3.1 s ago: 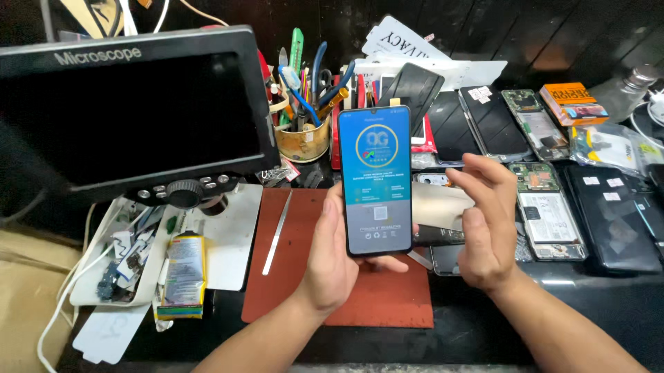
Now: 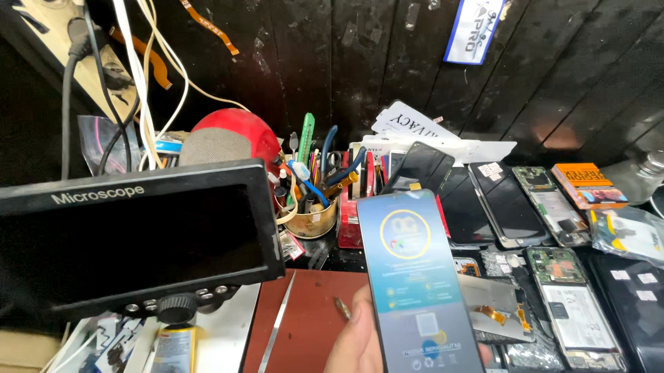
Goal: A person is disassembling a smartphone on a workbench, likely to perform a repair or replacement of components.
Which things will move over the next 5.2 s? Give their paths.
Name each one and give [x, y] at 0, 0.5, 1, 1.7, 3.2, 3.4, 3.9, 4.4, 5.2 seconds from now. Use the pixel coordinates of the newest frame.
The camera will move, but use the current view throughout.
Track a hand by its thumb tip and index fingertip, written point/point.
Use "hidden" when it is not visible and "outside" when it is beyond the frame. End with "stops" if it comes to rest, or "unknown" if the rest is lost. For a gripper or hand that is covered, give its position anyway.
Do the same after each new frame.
smartphone with printed screen film: hidden [387, 255] [366, 250] [367, 252] [376, 260] [377, 260] [386, 268] [399, 280] [410, 288]

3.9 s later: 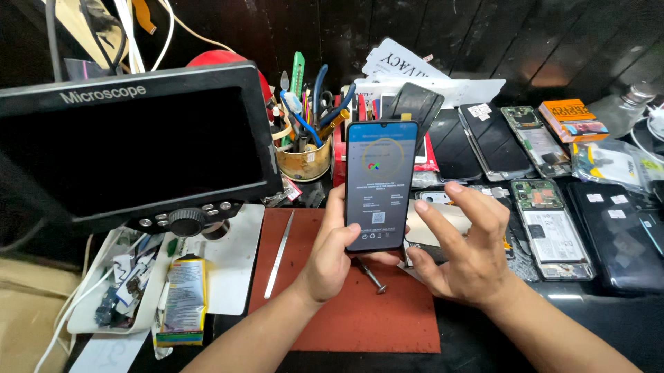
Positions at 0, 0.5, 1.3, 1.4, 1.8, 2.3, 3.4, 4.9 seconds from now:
smartphone with printed screen film: [380, 186] [392, 197] [402, 204] [399, 202] [415, 225] [413, 232] [420, 233] [390, 198]
left hand: [358, 226]/[367, 184] [367, 231]/[379, 193] [376, 238]/[388, 202] [374, 236]/[386, 198] [372, 224]/[414, 213] [378, 220]/[433, 222] [387, 227]/[426, 220] [358, 206]/[390, 187]
right hand: [411, 252]/[420, 206] [429, 237]/[453, 186] [426, 243]/[455, 186] [432, 238]/[456, 184] [475, 200]/[472, 155] [463, 201]/[460, 166] [464, 206]/[465, 173] [423, 237]/[439, 166]

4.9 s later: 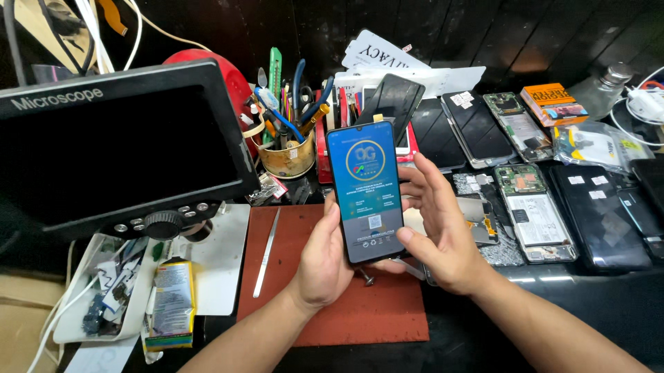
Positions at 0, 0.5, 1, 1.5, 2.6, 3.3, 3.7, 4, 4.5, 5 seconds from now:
smartphone with printed screen film: [368, 193] [358, 188] [363, 190] [360, 190] [351, 184] [350, 185] [379, 202] [384, 204] [378, 202] [364, 191]
left hand: [337, 202]/[369, 182] [327, 199]/[378, 184] [334, 203]/[364, 181] [332, 202]/[369, 180] [320, 196]/[354, 179] [320, 197]/[350, 178] [343, 208]/[371, 194] [348, 212]/[377, 201] [343, 207]/[370, 197] [332, 200]/[359, 188]
right hand: [402, 229]/[415, 158] [390, 241]/[405, 171] [391, 239]/[409, 170] [385, 249]/[402, 172] [366, 288]/[357, 254] [368, 258]/[370, 229] [388, 246]/[396, 186] [395, 240]/[401, 182] [400, 237]/[406, 185] [401, 254]/[377, 244]

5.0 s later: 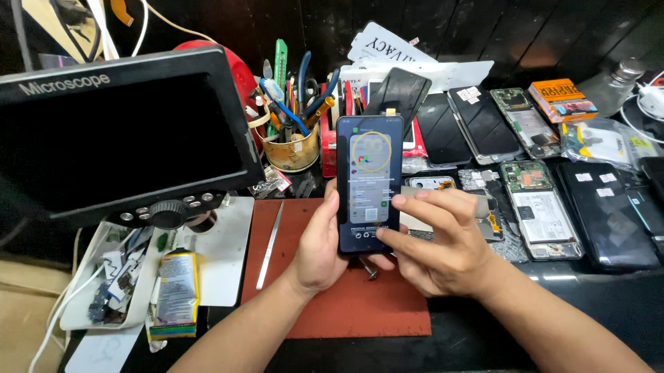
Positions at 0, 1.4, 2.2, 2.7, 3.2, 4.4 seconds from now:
smartphone with printed screen film: [369, 183] [377, 191] [391, 199] stops
left hand: [337, 192]/[364, 180] [410, 232]/[370, 174] [421, 247]/[362, 181] [421, 248]/[365, 182] stops
right hand: [406, 246]/[382, 236] [407, 208]/[400, 196] [424, 210]/[421, 216] stops

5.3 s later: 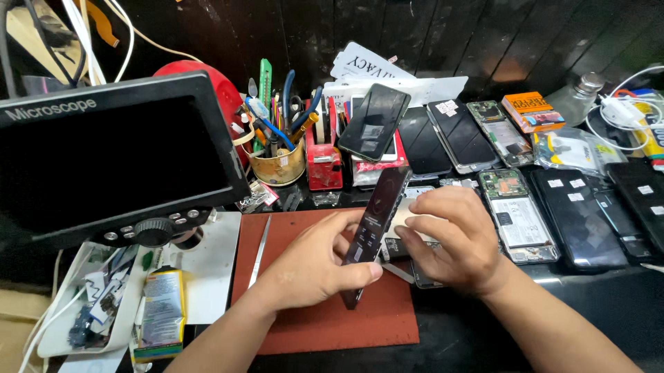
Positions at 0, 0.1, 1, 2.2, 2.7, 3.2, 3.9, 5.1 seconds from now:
smartphone with printed screen film: [376, 230] [377, 228] [382, 227] [384, 231] [386, 226] [386, 233] [378, 245] [323, 323]
left hand: [376, 273]/[380, 216] [379, 274]/[374, 213] [389, 282]/[376, 218] [393, 288]/[372, 221] [395, 289]/[362, 219] [394, 290]/[374, 228] [370, 306]/[374, 242] [301, 335]/[322, 332]
right hand: [401, 229]/[411, 220] [402, 235]/[415, 226] [420, 243]/[410, 239] [420, 247]/[410, 249] [419, 243]/[411, 251] [425, 249]/[414, 253] [420, 248]/[418, 244] [373, 321]/[366, 323]

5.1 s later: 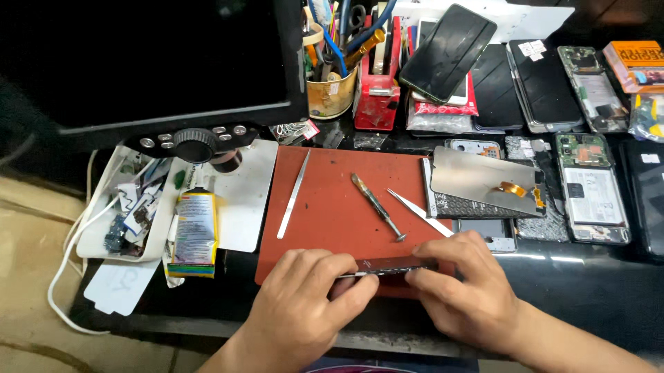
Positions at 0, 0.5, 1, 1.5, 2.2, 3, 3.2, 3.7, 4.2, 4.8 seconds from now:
smartphone with printed screen film: [368, 268] [376, 264] [375, 265] [365, 279] [368, 265] [378, 258] [381, 258] [381, 259] [366, 271] [380, 274]
left hand: [349, 278]/[370, 278] [351, 282]/[375, 270] [348, 278]/[366, 264] [364, 312]/[367, 314] [347, 286]/[367, 281] [354, 273]/[378, 264] [352, 276]/[379, 262] [351, 275]/[374, 257] [358, 315]/[356, 316] [360, 310]/[355, 247]
right hand: [418, 274]/[412, 275] [419, 266]/[407, 264] [418, 268]/[418, 265] [433, 327]/[428, 327] [424, 279]/[417, 275] [417, 258]/[409, 257] [417, 258]/[408, 255] [419, 260]/[416, 248] [432, 305]/[424, 301] [440, 305]/[436, 306]

